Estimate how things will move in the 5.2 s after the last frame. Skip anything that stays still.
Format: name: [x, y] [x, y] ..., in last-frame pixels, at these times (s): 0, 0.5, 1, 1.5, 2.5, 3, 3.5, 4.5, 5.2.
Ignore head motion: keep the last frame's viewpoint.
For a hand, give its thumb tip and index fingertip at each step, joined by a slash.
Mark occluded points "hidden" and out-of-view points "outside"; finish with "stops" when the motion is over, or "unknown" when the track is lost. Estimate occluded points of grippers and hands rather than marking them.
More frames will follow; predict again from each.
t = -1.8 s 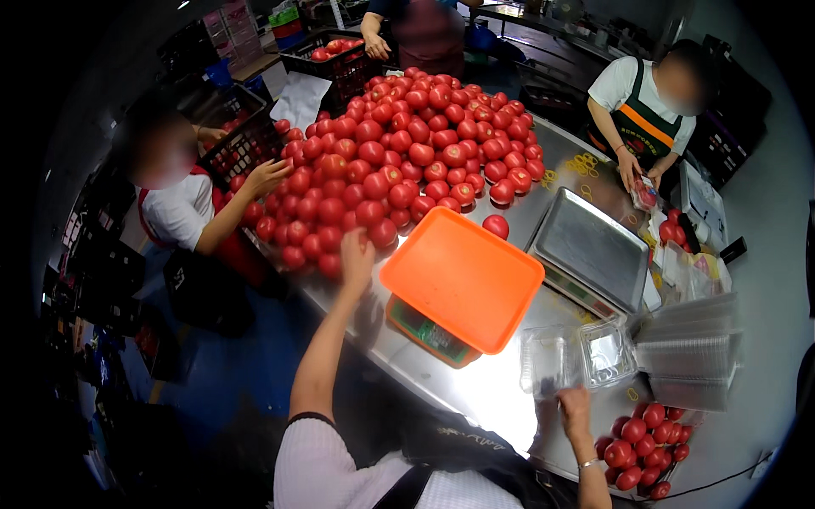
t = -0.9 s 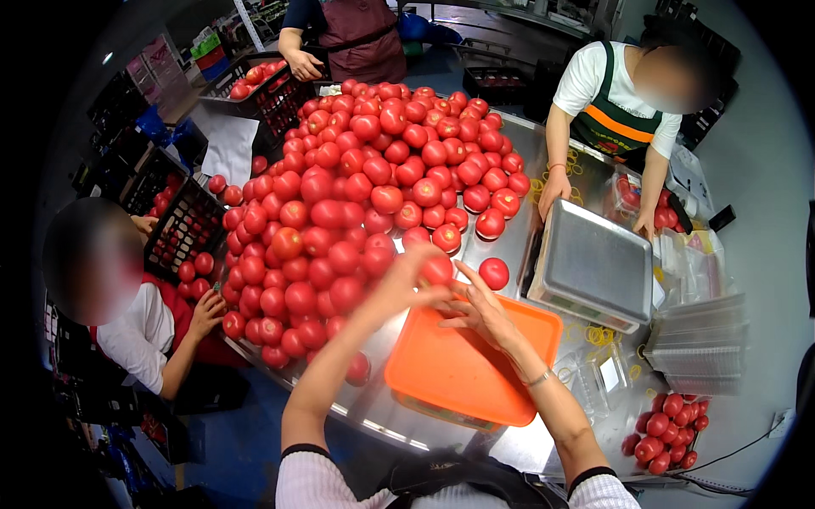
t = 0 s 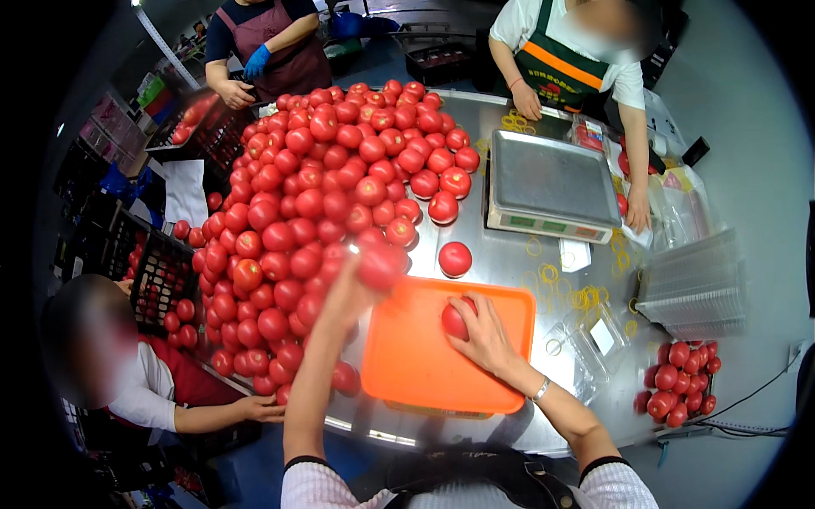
red tomato: [458, 318] [519, 258] stops
red tomato: [379, 265] [416, 321] [417, 322] [417, 322] [417, 322] [417, 322] [417, 316] [414, 324] [414, 324]
red tomato: [456, 182] [456, 182] [451, 182] [422, 314] [467, 350] [467, 350] [498, 281] [481, 333] [480, 247]
red tomato: [443, 207] [443, 207] [443, 207] [443, 207] [443, 207] [443, 207] [443, 207] [451, 200] [430, 225]
left hand: [358, 250]/[374, 250] [406, 327]/[397, 303] [398, 350]/[378, 321] [446, 337]/[418, 295] [253, 413]/[239, 402] [278, 391]/[263, 379] [427, 327]/[395, 291] [444, 187]/[457, 194] [429, 220]/[418, 212]
right hand: [454, 334]/[456, 299] [456, 244]/[464, 218] [455, 195]/[437, 172] [431, 355]/[420, 281] [562, 280]/[573, 256] [553, 334]/[559, 308] [485, 290]/[501, 257] [481, 355]/[472, 317] [465, 252]/[467, 226]

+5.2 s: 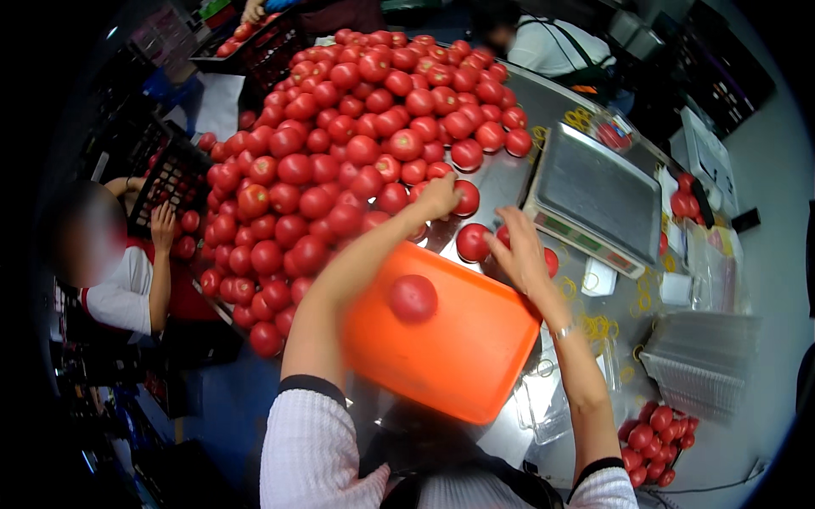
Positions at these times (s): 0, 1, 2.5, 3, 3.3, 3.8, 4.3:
red tomato: [411, 298] [450, 306] [460, 299] [458, 314] [464, 309] stops
red tomato: hidden [378, 181] [431, 267] stops
red tomato: hidden hidden hidden [387, 119] [379, 226] [409, 323] [409, 323]
left hand: [463, 192]/[455, 180] [392, 199]/[375, 158] [380, 224]/[366, 196] [399, 121]/[381, 105] [374, 204]/[379, 197] [352, 302]/[354, 287] [274, 328]/[269, 313]
right hand: [490, 238]/[501, 211] [444, 328]/[444, 284] [445, 317]/[459, 276] [445, 331]/[461, 288] [491, 355]/[515, 324] [541, 427]/[560, 413] [534, 384]/[553, 365]

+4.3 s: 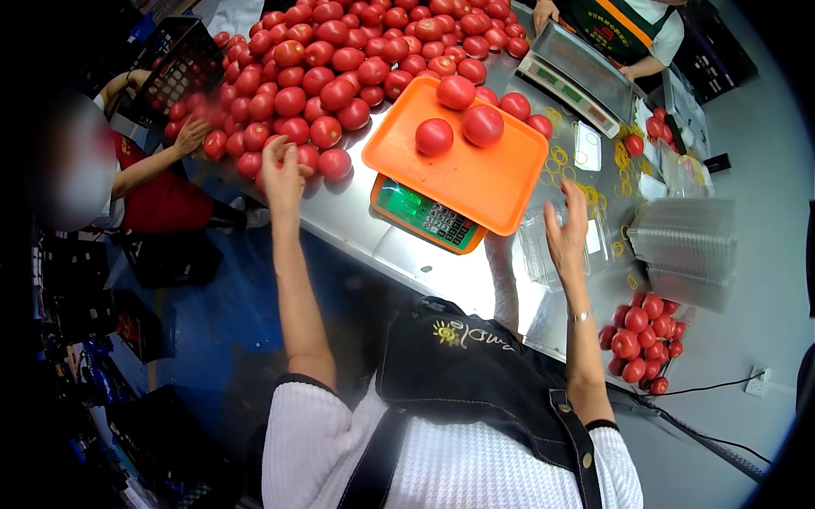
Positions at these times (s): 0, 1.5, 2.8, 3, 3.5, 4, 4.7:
clear plastic clamshell box: [558, 244] [558, 244] [558, 244] [558, 244] [541, 294] [539, 293] [549, 299]
red tomato: [483, 125] [552, 290] [553, 311] [553, 311] [553, 311] [553, 311] [573, 299]
red tomato: [456, 92] [456, 92] [554, 277] stops
red tomato: [434, 136] hidden [526, 290] [533, 297] [519, 292] [519, 292] [534, 311]
left hand: [295, 145]/[290, 136] [520, 304]/[550, 272] [528, 319]/[548, 310] [527, 312]/[544, 290] [508, 285]/[500, 274] [497, 290]/[499, 276] [515, 324]/[513, 313]
right hand: [547, 204]/[562, 181] [543, 303]/[552, 279] [543, 290]/[563, 266] [560, 278]/[578, 262] [561, 326]/[570, 309] [553, 335]/[555, 321] [582, 196]/[588, 191]

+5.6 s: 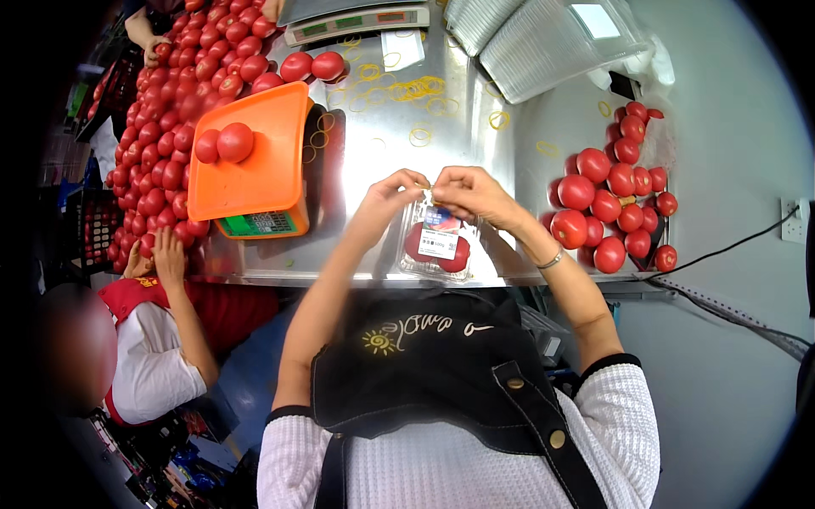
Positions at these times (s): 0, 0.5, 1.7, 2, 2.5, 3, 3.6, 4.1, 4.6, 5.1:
clear plastic clamshell box: [438, 239] [438, 239] [426, 248] [424, 252] [427, 264] [426, 262] [431, 256] stops
left hand: [411, 194]/[408, 191] [405, 203]/[404, 186] [421, 220]/[411, 187] [421, 219]/[409, 189] [414, 230]/[412, 194] [415, 243]/[417, 208] [420, 231]/[420, 207] [418, 229]/[417, 204] stops
right hand: [438, 188]/[441, 207] [490, 203]/[483, 197] [442, 223]/[466, 217] [434, 227]/[468, 213] [431, 243]/[464, 213] [430, 246]/[460, 217] [436, 241]/[459, 218] stops

